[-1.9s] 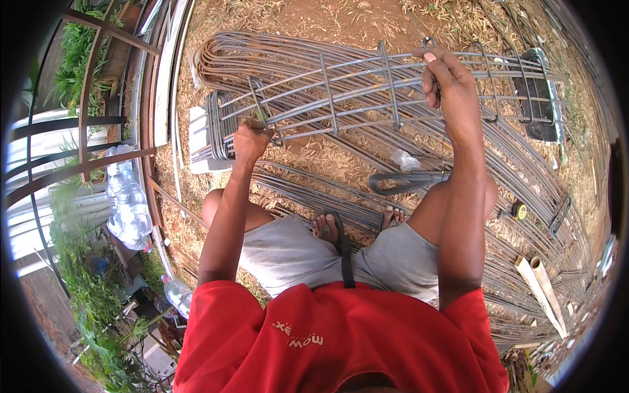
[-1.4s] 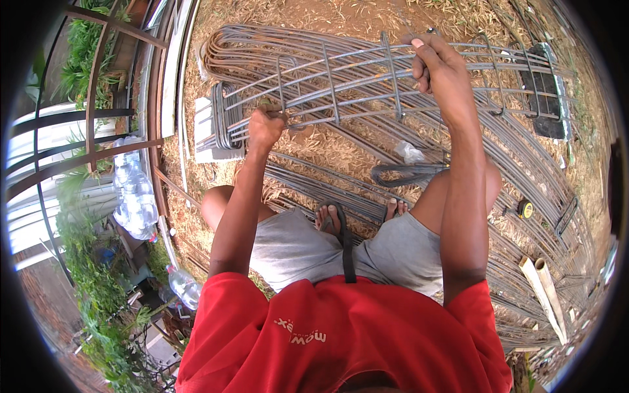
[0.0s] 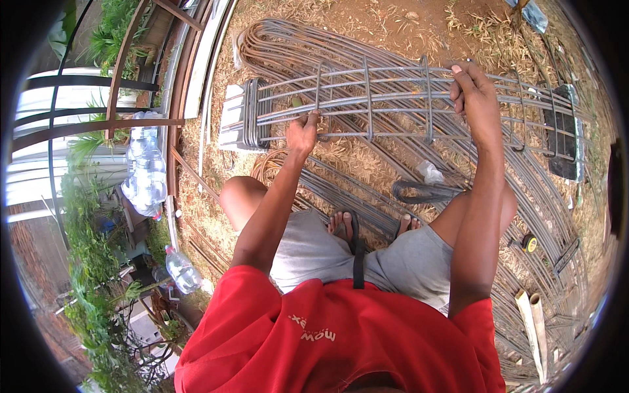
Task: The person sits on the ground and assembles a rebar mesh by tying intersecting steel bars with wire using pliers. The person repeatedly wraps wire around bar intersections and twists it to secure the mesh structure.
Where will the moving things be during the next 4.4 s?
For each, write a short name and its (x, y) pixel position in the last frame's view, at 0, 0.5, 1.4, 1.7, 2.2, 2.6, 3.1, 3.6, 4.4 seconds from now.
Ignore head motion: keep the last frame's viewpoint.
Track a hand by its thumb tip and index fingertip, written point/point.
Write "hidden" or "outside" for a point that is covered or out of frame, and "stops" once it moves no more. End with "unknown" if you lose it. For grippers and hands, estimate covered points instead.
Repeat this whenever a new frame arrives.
short piece of tie wire: (464, 106) (459, 104) (440, 109) (385, 129) (352, 183) (335, 141) (321, 138) stops
left hand: (317, 111)/(308, 119) (325, 140)/(319, 130) (320, 136)/(314, 129) (322, 138)/(317, 131) (323, 133)/(321, 132) (323, 132)/(320, 114) (322, 133)/(324, 121) (318, 125)/(321, 125) (314, 140)/(310, 132)
right hand: (455, 66)/(445, 65) (450, 64)/(441, 63) (432, 70)/(423, 65) (383, 108)/(371, 101) (355, 183)/(352, 179) (337, 145)/(335, 140) (320, 141)/(320, 140) (317, 140)/(318, 141) (320, 142)/(324, 140)

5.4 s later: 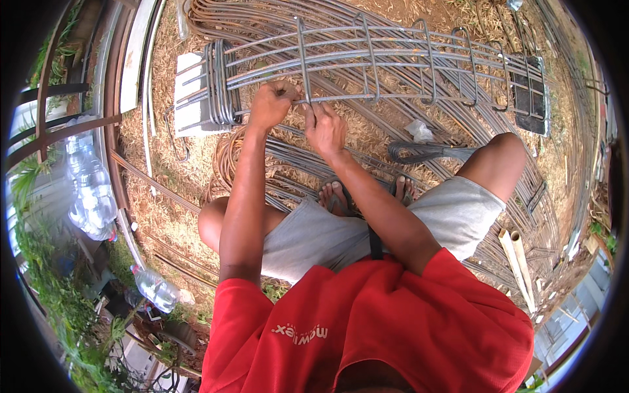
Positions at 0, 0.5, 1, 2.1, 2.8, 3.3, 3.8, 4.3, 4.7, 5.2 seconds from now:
pliers with yellow-banded handles: hidden hidden hidden hidden hidden hidden hidden (452, 141) (441, 139) (466, 142)
left hand: (297, 92)/(298, 95) (304, 92)/(303, 98) (308, 104)/(305, 102) (304, 108)/(306, 101) (297, 93)/(295, 88) (306, 92)/(305, 97) (301, 91)/(303, 94) (298, 90)/(288, 88) (307, 89)/(304, 98) (313, 83)/(308, 95)
right hand: (309, 108)/(310, 107) (310, 108)/(312, 111) (314, 109)/(306, 110) (318, 107)/(319, 106) (304, 102)/(302, 110) (392, 144)/(390, 148) (443, 125)/(444, 120) (477, 125)/(483, 132) (434, 131)/(437, 143) (455, 139)/(457, 139)

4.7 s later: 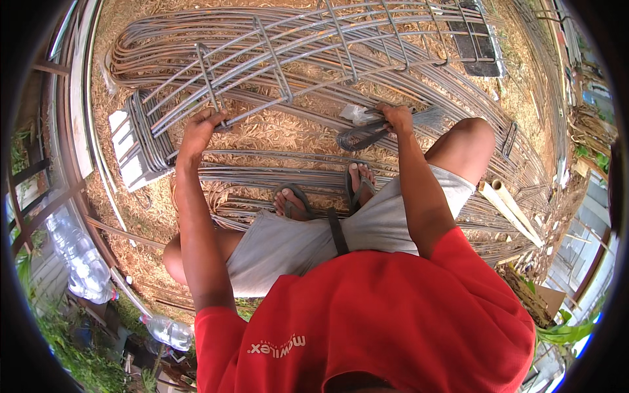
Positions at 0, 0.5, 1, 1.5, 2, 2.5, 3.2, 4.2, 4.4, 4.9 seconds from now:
pliers with yellow-banded handles: (385, 112) (412, 108) (469, 60) (473, 14) (271, 154) (262, 143) (254, 154) (264, 150) (259, 151) (268, 145)
short piece of tie wire: (223, 124) (225, 123) (227, 123) (234, 118) (236, 118) (232, 123) (232, 125) (235, 129) (236, 128) (234, 122)
left hand: (224, 111)/(227, 119) (228, 104)/(229, 115) (229, 102)/(229, 113) (234, 100)/(234, 107) (235, 98)/(237, 108) (233, 97)/(235, 110) (233, 97)/(234, 118) (233, 92)/(235, 113) stops
right hand: (376, 106)/(383, 117) (401, 108)/(403, 107) (425, 62)/(420, 37) unknown

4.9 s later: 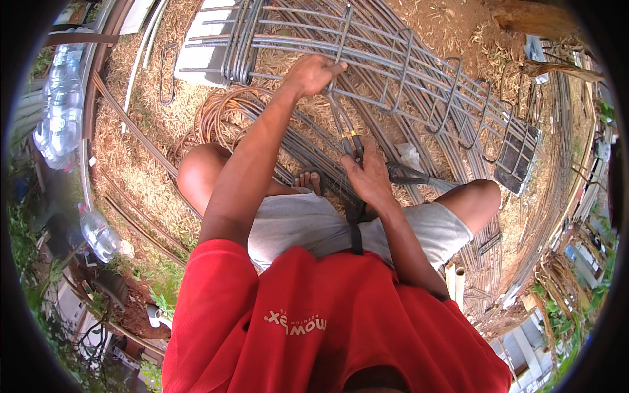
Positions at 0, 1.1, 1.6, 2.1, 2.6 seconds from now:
rectangular steel stirrup: (341, 44) (341, 44) (323, 42) (311, 40) (352, 52)
pliers with yellow-banded handles: (347, 132) (344, 144) (442, 106) (445, 107) (433, 90)
left hand: (348, 66)/(327, 84) (344, 65)/(327, 79) (314, 68)/(302, 67) (301, 65)/(301, 68) (356, 57)/(334, 51)
right hand: (346, 157)/(358, 146) (353, 152)/(335, 174) (444, 121)/(433, 130) (446, 120)/(432, 130) (437, 105)/(421, 115)

